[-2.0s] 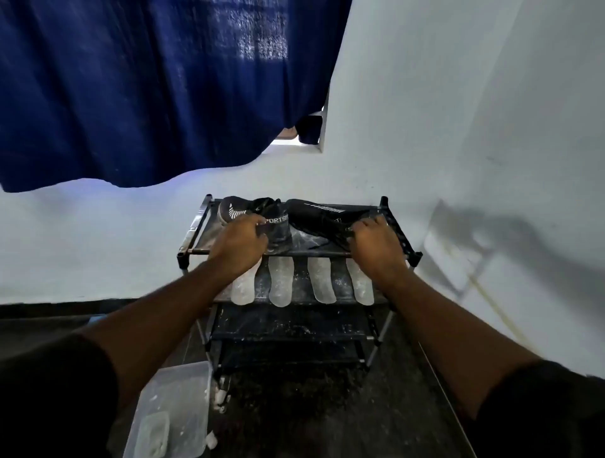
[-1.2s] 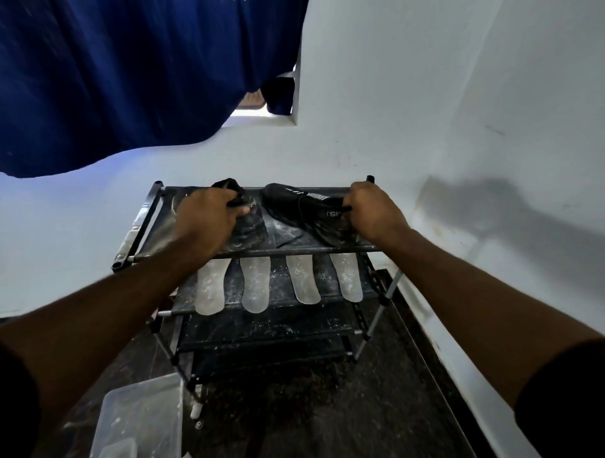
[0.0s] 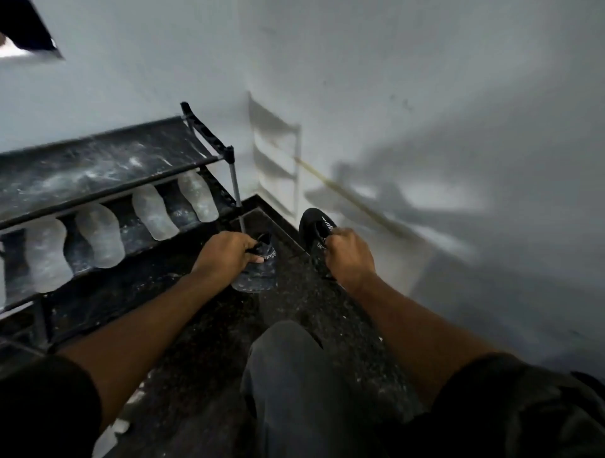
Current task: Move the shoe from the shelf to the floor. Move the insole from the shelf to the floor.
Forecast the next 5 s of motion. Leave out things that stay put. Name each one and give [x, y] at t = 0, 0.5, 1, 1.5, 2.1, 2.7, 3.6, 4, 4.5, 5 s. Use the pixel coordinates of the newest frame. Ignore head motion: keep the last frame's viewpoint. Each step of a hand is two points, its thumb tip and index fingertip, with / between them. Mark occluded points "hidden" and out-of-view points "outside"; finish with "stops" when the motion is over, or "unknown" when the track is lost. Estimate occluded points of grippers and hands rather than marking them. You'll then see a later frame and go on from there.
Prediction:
black sneaker with white stripes: [257, 263] [275, 246] [281, 261] [187, 311] stops
black sneaker with white stripes: [318, 238] [313, 271] [313, 284] stops
translucent white insole: [47, 253] [47, 253] [47, 253] [47, 253] [47, 253] [47, 253] [41, 261] [39, 264] [50, 267] [51, 283]
translucent white insole: [100, 235] [100, 235] [100, 235] [100, 235] [100, 235] [100, 235] [96, 242] [100, 244] [97, 246] [112, 253]
left hand: [262, 260]/[253, 257] [269, 284]/[269, 285] [277, 304]/[275, 304] [268, 292]/[258, 277] [155, 286]/[139, 266] [53, 324]/[41, 308] [42, 286]/[39, 290] [42, 287]/[47, 300] [48, 299]/[49, 304] [58, 319]/[54, 324]
right hand: [333, 249]/[331, 243] [318, 278]/[318, 277] [315, 303]/[315, 303] [308, 287]/[319, 276] [220, 256]/[232, 243] [122, 281]/[133, 257] [116, 256]/[126, 253] [124, 259]/[135, 256] [117, 266]/[126, 264] [136, 272]/[143, 271]

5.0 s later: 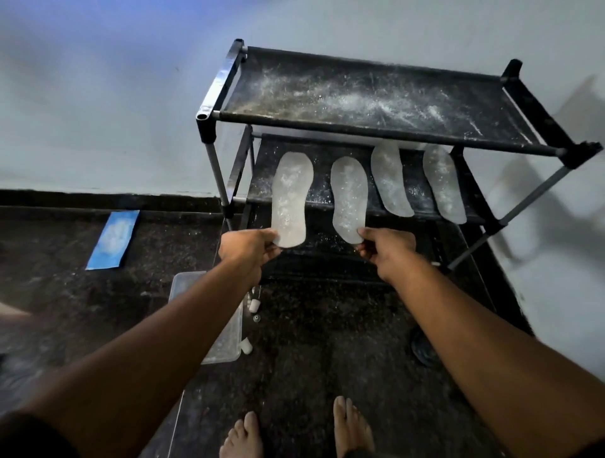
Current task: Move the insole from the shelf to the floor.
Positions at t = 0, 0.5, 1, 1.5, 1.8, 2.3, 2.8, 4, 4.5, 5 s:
translucent white insole: [290, 198] [289, 236] [281, 295] [278, 314] [278, 320] [278, 325] [286, 331] stops
translucent white insole: [349, 199] [349, 232] [341, 285] [325, 306] [318, 321] [315, 327] [320, 328] stops
left hand: [277, 235]/[271, 237] [267, 281]/[266, 280] [261, 340]/[261, 339] [269, 351]/[266, 349] [269, 355]/[267, 353] [271, 359]/[270, 358] [286, 349]/[277, 322] [409, 203]/[393, 193] [380, 199]/[368, 196] [381, 215]/[382, 212]
right hand: [356, 232]/[362, 235] [360, 274]/[362, 272] [357, 330]/[357, 326] [338, 341]/[338, 339] [330, 349]/[329, 348] [327, 358]/[326, 356] [327, 336]/[340, 312] [470, 239]/[470, 232] [455, 213]/[463, 220] [460, 219]/[458, 228]

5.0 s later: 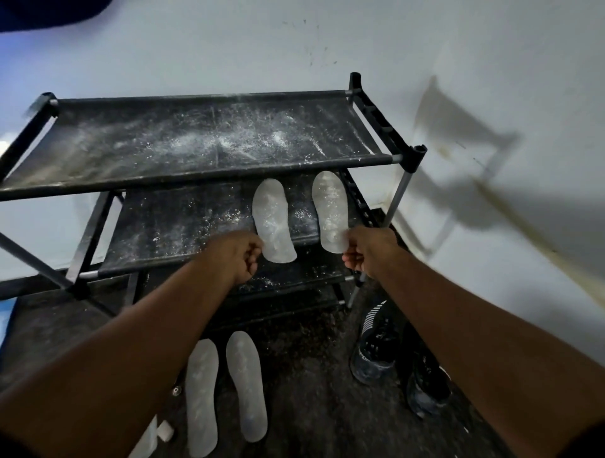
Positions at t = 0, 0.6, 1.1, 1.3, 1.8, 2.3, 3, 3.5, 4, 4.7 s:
translucent white insole: [272, 220] [277, 228] [277, 268] [280, 293] [277, 356] [281, 365] [284, 372] [276, 364] stops
translucent white insole: [331, 212] [325, 217] [327, 260] [331, 282] [319, 339] [324, 358] [321, 363] [312, 354] stops
left hand: [264, 250]/[260, 248] [266, 251]/[260, 252] [267, 298]/[259, 305] [269, 329]/[261, 338] [266, 385]/[258, 401] [277, 391]/[267, 404] [276, 401]/[267, 411] [268, 404]/[263, 408] [189, 414]/[194, 404] [135, 412]/[130, 398]
right hand: [343, 235]/[346, 244] [333, 243]/[339, 246] [347, 297]/[350, 300] [354, 319]/[356, 321] [344, 375]/[342, 374] [343, 388]/[341, 388] [338, 391]/[338, 396] [336, 385]/[343, 394] [275, 365]/[283, 358] [179, 371]/[190, 353]

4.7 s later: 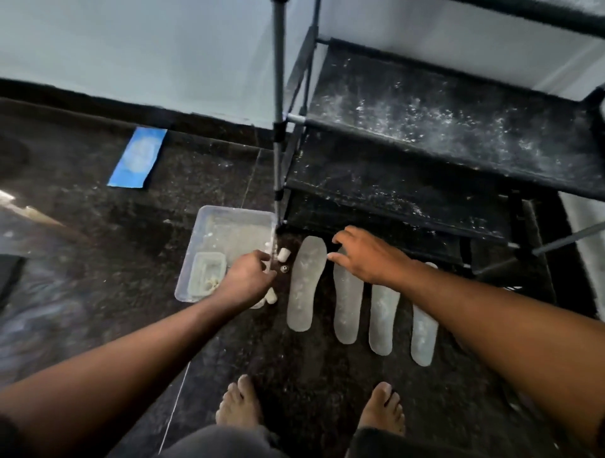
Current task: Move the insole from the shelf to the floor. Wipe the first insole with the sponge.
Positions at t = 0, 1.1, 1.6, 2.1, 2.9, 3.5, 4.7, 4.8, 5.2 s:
small off-white sponge scrap: [211, 284] [211, 284] [211, 284] [201, 295] [205, 284] [207, 276] hidden hidden hidden
left hand: [274, 270]/[266, 256] [203, 282]/[197, 274] [192, 287]/[189, 277] [192, 301]/[198, 299] [181, 301]/[195, 288] [186, 282]/[197, 271] [205, 282]/[216, 272] [210, 279]/[222, 270] [280, 281]/[288, 276]
right hand: [328, 253]/[334, 242] [216, 269]/[226, 262] [217, 277]/[214, 268] [202, 284]/[204, 283] [200, 279]/[200, 282] [218, 272]/[206, 274] [231, 277]/[220, 279] [236, 274]/[226, 276] [310, 283]/[305, 279]

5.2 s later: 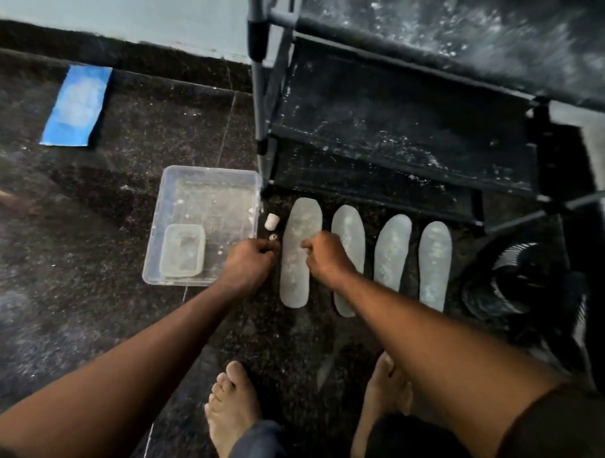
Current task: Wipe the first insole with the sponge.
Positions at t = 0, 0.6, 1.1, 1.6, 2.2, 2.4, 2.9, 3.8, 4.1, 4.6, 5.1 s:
translucent white insole: [298, 251] [298, 251] [301, 251] [305, 253] [362, 259] [411, 253] [561, 341] [438, 245] [429, 215] [477, 199] [460, 202]
small off-white sponge scrap: hidden hidden hidden hidden [395, 272] [471, 279] outside [584, 277] outside [543, 333] [516, 306]
left hand: [273, 254]/[282, 248] [298, 251]/[293, 244] [296, 253]/[296, 255] [295, 254]/[300, 259] [330, 241]/[341, 248] [360, 227]/[379, 232] [491, 273]/[515, 286] [392, 195]/[439, 210] [378, 157]/[433, 185] [402, 144]/[505, 190] [383, 152]/[483, 190]
right hand: [309, 254]/[303, 250] [314, 258]/[319, 261] [309, 255]/[313, 259] [316, 255]/[319, 258] [387, 261]/[391, 263] [453, 262]/[452, 269] outside [582, 269]/[553, 249] outside [539, 344]/[524, 291] [560, 321]/[518, 265]

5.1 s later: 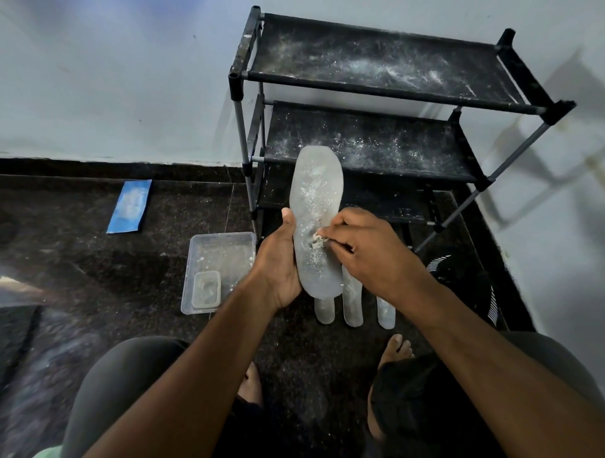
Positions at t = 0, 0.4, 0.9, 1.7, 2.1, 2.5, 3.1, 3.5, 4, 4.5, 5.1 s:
translucent white insole: [317, 222] [316, 227] [323, 232] [319, 232] [315, 232] [321, 236] [327, 240] [329, 241] [334, 245] stops
small off-white sponge scrap: [318, 242] [315, 254] [323, 274] [319, 281] [323, 321] [313, 291] [306, 284] [316, 273] [326, 264] [318, 276] [307, 287]
left hand: [287, 210]/[326, 218] [288, 213]/[325, 220] [296, 221]/[338, 235] [291, 223]/[329, 231] [286, 222]/[325, 230] [294, 223]/[330, 234] [303, 228]/[335, 243] [304, 227]/[338, 239] [311, 230]/[344, 240] [312, 230]/[345, 243] [310, 231]/[341, 248]
right hand: [327, 243]/[320, 233] [331, 258]/[310, 243] [331, 280]/[325, 270] [320, 291]/[319, 290] [329, 323]/[323, 323] [321, 293]/[314, 283] [307, 288]/[300, 284] [318, 276]/[312, 270] [328, 274]/[324, 267] [324, 277]/[314, 268] [308, 293]/[302, 291]

